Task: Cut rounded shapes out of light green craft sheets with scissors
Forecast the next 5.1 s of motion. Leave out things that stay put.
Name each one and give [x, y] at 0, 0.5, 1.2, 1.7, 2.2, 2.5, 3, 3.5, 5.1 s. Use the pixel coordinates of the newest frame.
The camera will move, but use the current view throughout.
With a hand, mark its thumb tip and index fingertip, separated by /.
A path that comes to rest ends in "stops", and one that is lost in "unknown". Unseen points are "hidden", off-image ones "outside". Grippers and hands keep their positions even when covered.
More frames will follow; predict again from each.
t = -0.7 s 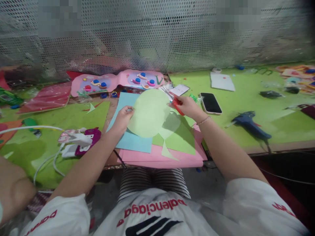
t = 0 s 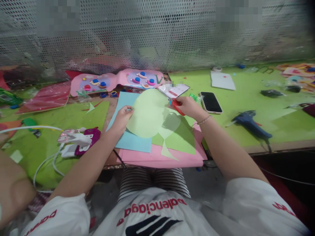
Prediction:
red-handled scissors: [173, 102] [176, 98] [174, 102] [174, 103] [174, 103] [174, 102] [177, 96] [179, 94] hidden
pale green rounded cutout: [148, 113] [148, 114] [148, 114] [148, 114] [148, 114] [148, 114] [147, 110] [142, 100] [149, 119]
left hand: [134, 111]/[133, 109] [133, 111]/[133, 109] [133, 111]/[133, 109] [134, 111]/[133, 110] [134, 111]/[133, 109] [134, 111]/[133, 110] [133, 110]/[132, 108] [130, 106]/[127, 103] [146, 126]/[144, 114]
right hand: [166, 107]/[176, 108] [169, 101]/[180, 106] [167, 107]/[176, 108] [169, 108]/[177, 108] [167, 107]/[178, 108] [166, 107]/[178, 109] [170, 100]/[181, 105] [171, 94]/[173, 102] unknown

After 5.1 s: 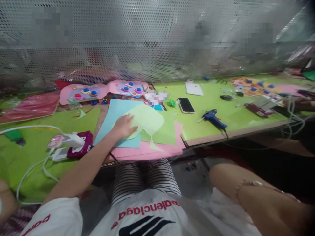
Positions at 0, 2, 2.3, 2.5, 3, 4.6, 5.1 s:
red-handled scissors: hidden [174, 108] [175, 109] [175, 109] [170, 109] [167, 90] [171, 92]
pale green rounded cutout: [138, 120] [128, 123] stops
bright green craft sheet: [164, 130] [162, 131] [161, 128] [161, 125] [162, 126] [142, 101] [144, 107]
left hand: [136, 127]/[134, 117] [146, 135]/[148, 125] [146, 136]/[149, 125] [147, 137]/[151, 126] [146, 137]/[149, 128] [113, 107]/[127, 105] [116, 107]/[124, 105]

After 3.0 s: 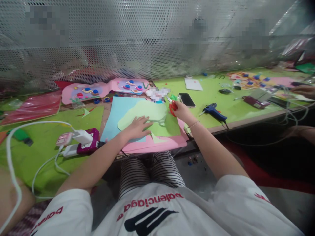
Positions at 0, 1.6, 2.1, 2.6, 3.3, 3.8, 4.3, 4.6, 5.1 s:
red-handled scissors: [172, 104] [168, 86] [172, 88] [169, 90] [164, 94] [165, 96] [163, 97] [161, 101] [160, 103]
bright green craft sheet: [165, 121] [144, 97] [147, 103] [144, 111] [129, 108] [135, 114] [140, 120] [143, 127] [144, 133]
left hand: [150, 132]/[153, 123] [118, 104]/[130, 102] [120, 104]/[127, 102] [123, 109]/[121, 105] [103, 104]/[103, 98] unknown
right hand: [171, 113]/[172, 108] [163, 94]/[165, 89] [166, 96]/[168, 91] [163, 100]/[166, 95] [161, 97]/[165, 98] [156, 100]/[162, 97] [159, 105]/[162, 102] [160, 109]/[162, 106] [160, 109]/[160, 107]

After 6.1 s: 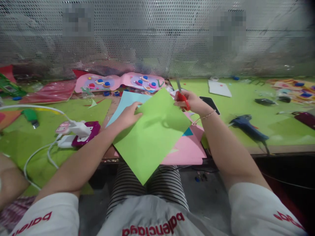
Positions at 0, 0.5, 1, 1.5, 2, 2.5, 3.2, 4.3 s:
red-handled scissors: [181, 95] [179, 97] [170, 108] [168, 111] [168, 113] stops
bright green craft sheet: [152, 134] [150, 139] [147, 148] [145, 154] stops
left hand: [142, 114]/[142, 107] [140, 115]/[142, 115] [139, 120]/[139, 113] [145, 116]/[141, 119] [146, 114]/[144, 118] stops
right hand: [172, 106]/[176, 100] [173, 108]/[177, 104] [167, 117]/[170, 113] [166, 116]/[170, 113] [166, 119]/[172, 117] stops

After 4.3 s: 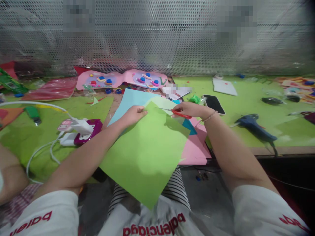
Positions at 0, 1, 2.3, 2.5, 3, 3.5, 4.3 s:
red-handled scissors: [173, 112] [174, 113] [176, 112] [176, 112] [177, 112] [179, 111] [181, 107]
bright green craft sheet: [147, 152] [147, 152] [150, 149] [149, 148] [151, 148] [149, 143] [146, 136]
left hand: [148, 113]/[146, 116] [150, 115]/[144, 118] [149, 116]/[145, 120] [149, 116]/[144, 120] [151, 116]/[144, 119] [153, 114]/[149, 116] [155, 106]/[152, 107]
right hand: [170, 118]/[177, 117] [170, 120]/[179, 117] [171, 119]/[179, 117] [172, 119]/[180, 117] [173, 119]/[180, 116] [175, 117]/[181, 114] [175, 112]/[180, 112]

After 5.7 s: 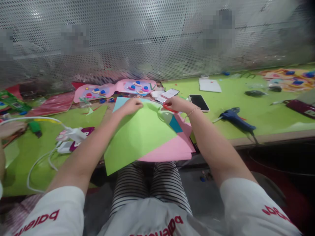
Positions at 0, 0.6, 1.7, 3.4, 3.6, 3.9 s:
red-handled scissors: [164, 106] [163, 107] [163, 107] [161, 100] [157, 104] [155, 107]
left hand: [142, 106]/[138, 109] [135, 105]/[136, 106] [134, 105]/[136, 106] unknown
right hand: [161, 110]/[170, 110] [158, 109]/[166, 111] [157, 111]/[166, 113] [160, 104]/[162, 101] [158, 107]/[158, 104] [156, 109]/[156, 107]

